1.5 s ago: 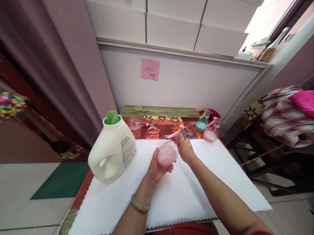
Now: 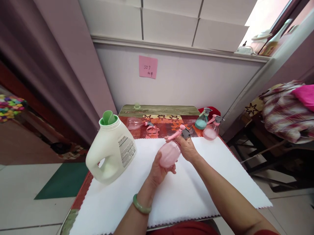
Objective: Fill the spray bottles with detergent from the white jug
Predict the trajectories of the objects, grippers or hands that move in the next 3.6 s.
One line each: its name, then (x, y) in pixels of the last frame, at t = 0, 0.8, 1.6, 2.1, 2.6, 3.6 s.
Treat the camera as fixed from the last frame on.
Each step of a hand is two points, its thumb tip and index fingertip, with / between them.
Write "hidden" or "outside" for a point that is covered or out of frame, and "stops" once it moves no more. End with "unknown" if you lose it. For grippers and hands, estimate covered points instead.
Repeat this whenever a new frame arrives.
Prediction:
left hand: (160, 150)/(172, 151) (161, 153)/(165, 146) (173, 164)/(161, 148) (157, 148)/(178, 155) (176, 162)/(158, 147) (178, 162)/(161, 144)
right hand: (176, 135)/(173, 136) (175, 131)/(173, 134) (178, 131)/(181, 143) (176, 137)/(172, 144) (180, 128)/(178, 137) (179, 129)/(175, 135)

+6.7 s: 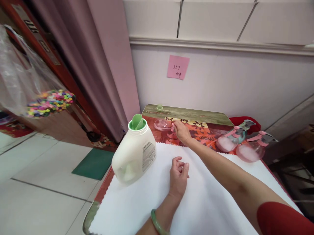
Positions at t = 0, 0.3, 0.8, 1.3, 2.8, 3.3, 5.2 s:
white detergent jug: (136, 151) (136, 151) (136, 151) (136, 151) (136, 151) (136, 151) (146, 151)
clear pink spray bottle body: (163, 125) (178, 139) (195, 165) (222, 188) (213, 219) (181, 171) (194, 151)
pink and grey spray head: (175, 129) (201, 138) (209, 135) (248, 166) (283, 146) (214, 151) (218, 158)
left hand: (188, 163)/(183, 159) (178, 158)/(170, 152) (185, 164)/(184, 155) (222, 216)/(213, 191) (194, 199)/(218, 205) (188, 181)/(174, 159) (130, 158)/(123, 158)
right hand: (173, 126)/(171, 128) (195, 132)/(191, 132) (251, 149)/(244, 136) (235, 155)/(232, 167) (272, 147)/(261, 151) (215, 156)/(222, 156) (169, 173)/(173, 152)

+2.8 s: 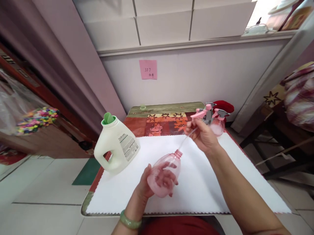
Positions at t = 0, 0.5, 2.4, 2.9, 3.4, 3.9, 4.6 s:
white detergent jug: (117, 145) (117, 145) (119, 143) (128, 154) (128, 153) (119, 143) (125, 136)
clear pink spray bottle body: (164, 175) (151, 153) (170, 138) stops
pink and grey spray head: (203, 116) (184, 134) (193, 140) stops
left hand: (150, 165)/(174, 168) (155, 158)/(148, 146) (104, 148)/(101, 151) (115, 155)/(97, 139) (124, 170)/(118, 159) (113, 159)/(106, 151) (118, 151)/(109, 141)
right hand: (193, 117)/(193, 123) (184, 137)/(189, 136) (140, 155)/(147, 141) (141, 157)/(141, 146) (144, 151)/(142, 141) (144, 139)/(143, 130) (156, 130)/(151, 127)

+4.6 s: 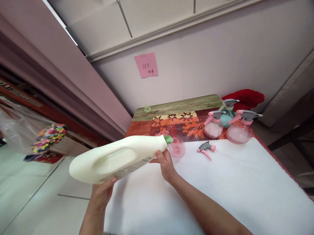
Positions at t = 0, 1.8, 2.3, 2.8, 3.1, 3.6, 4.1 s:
white detergent jug: (121, 159) (114, 157) (112, 156) stops
right hand: (156, 150)/(153, 142) (160, 148)/(154, 142) (161, 147)/(155, 145) stops

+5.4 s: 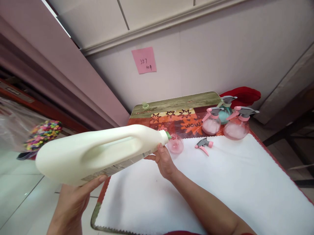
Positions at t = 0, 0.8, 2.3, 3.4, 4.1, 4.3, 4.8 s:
white detergent jug: (102, 155) (100, 156) (97, 156) stops

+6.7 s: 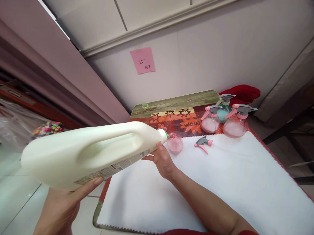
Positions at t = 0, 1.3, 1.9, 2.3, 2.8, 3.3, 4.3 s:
white detergent jug: (95, 155) (95, 154) (96, 151) (95, 151) (96, 150) stops
left hand: (101, 175)/(88, 151) (102, 173)/(87, 149) (104, 172)/(91, 148) (106, 171)/(91, 145) (105, 170)/(90, 144) (104, 171)/(90, 145) (103, 170)/(93, 146)

